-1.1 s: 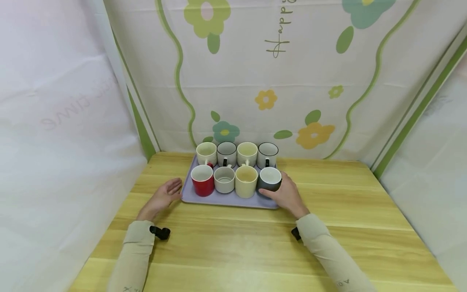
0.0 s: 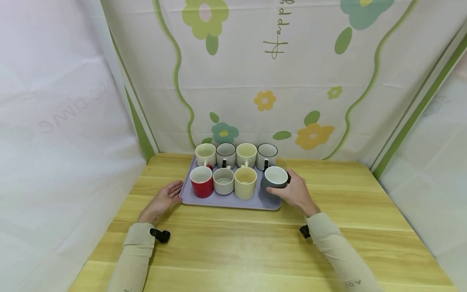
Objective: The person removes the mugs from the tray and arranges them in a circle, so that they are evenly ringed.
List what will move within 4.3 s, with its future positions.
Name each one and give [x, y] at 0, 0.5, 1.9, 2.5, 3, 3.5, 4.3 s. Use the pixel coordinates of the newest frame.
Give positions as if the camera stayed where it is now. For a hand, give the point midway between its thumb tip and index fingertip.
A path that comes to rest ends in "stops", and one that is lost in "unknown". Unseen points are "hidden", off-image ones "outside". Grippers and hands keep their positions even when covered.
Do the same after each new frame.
dark gray mug: [274, 181] [297, 176] [317, 166] stops
right hand: [275, 180] [299, 174] [320, 165] [327, 155] [297, 169] [257, 183] [244, 180]

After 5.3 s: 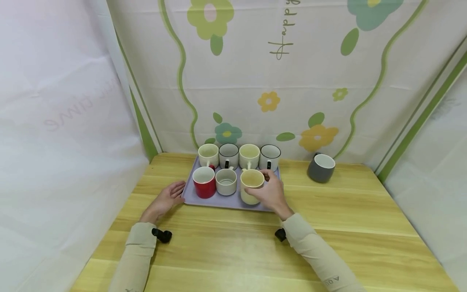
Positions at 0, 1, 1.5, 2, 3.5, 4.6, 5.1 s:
pale yellow mug: [252, 187] [295, 180] [303, 178] [304, 177] [306, 174] stops
right hand: [252, 182] [298, 175] [308, 173] [308, 173] [264, 173] [225, 180] [230, 185]

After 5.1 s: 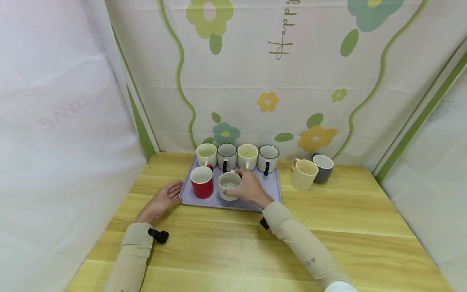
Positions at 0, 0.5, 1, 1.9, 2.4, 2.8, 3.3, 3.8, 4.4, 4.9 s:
short off-white mug: [230, 186] [267, 204] [326, 209] [344, 187] [343, 179] stops
right hand: [228, 185] [267, 204] [326, 207] [351, 187] [351, 180] [351, 177] [315, 165] [246, 177] [202, 181] [201, 184]

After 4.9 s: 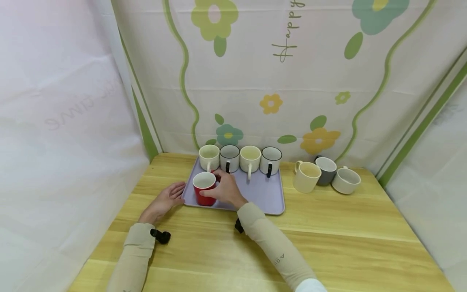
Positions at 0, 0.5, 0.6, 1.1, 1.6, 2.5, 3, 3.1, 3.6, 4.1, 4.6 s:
red mug: [205, 189] [229, 192] [240, 192] [311, 197] [365, 199] [367, 195] stops
right hand: [204, 185] [229, 187] [241, 187] [315, 193] [374, 197] [378, 196] [377, 182] [367, 179] [302, 175] [275, 169] [268, 167]

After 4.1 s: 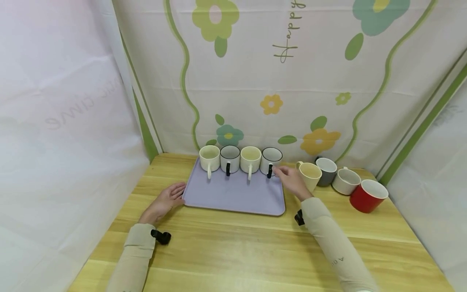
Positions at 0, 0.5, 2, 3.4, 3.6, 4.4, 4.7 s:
white mug with black rim and handle: [271, 161] [271, 161] [332, 211] [368, 215] stops
right hand: [275, 169] [268, 168] [353, 217] [392, 224] unknown

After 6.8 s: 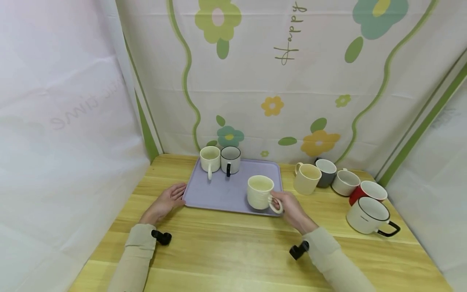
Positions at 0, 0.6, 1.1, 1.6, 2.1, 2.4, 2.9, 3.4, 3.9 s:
cream mug with large loop handle: [260, 192] [319, 212] [350, 224] stops
right hand: [274, 196] [336, 229] [366, 241] [369, 243] unknown

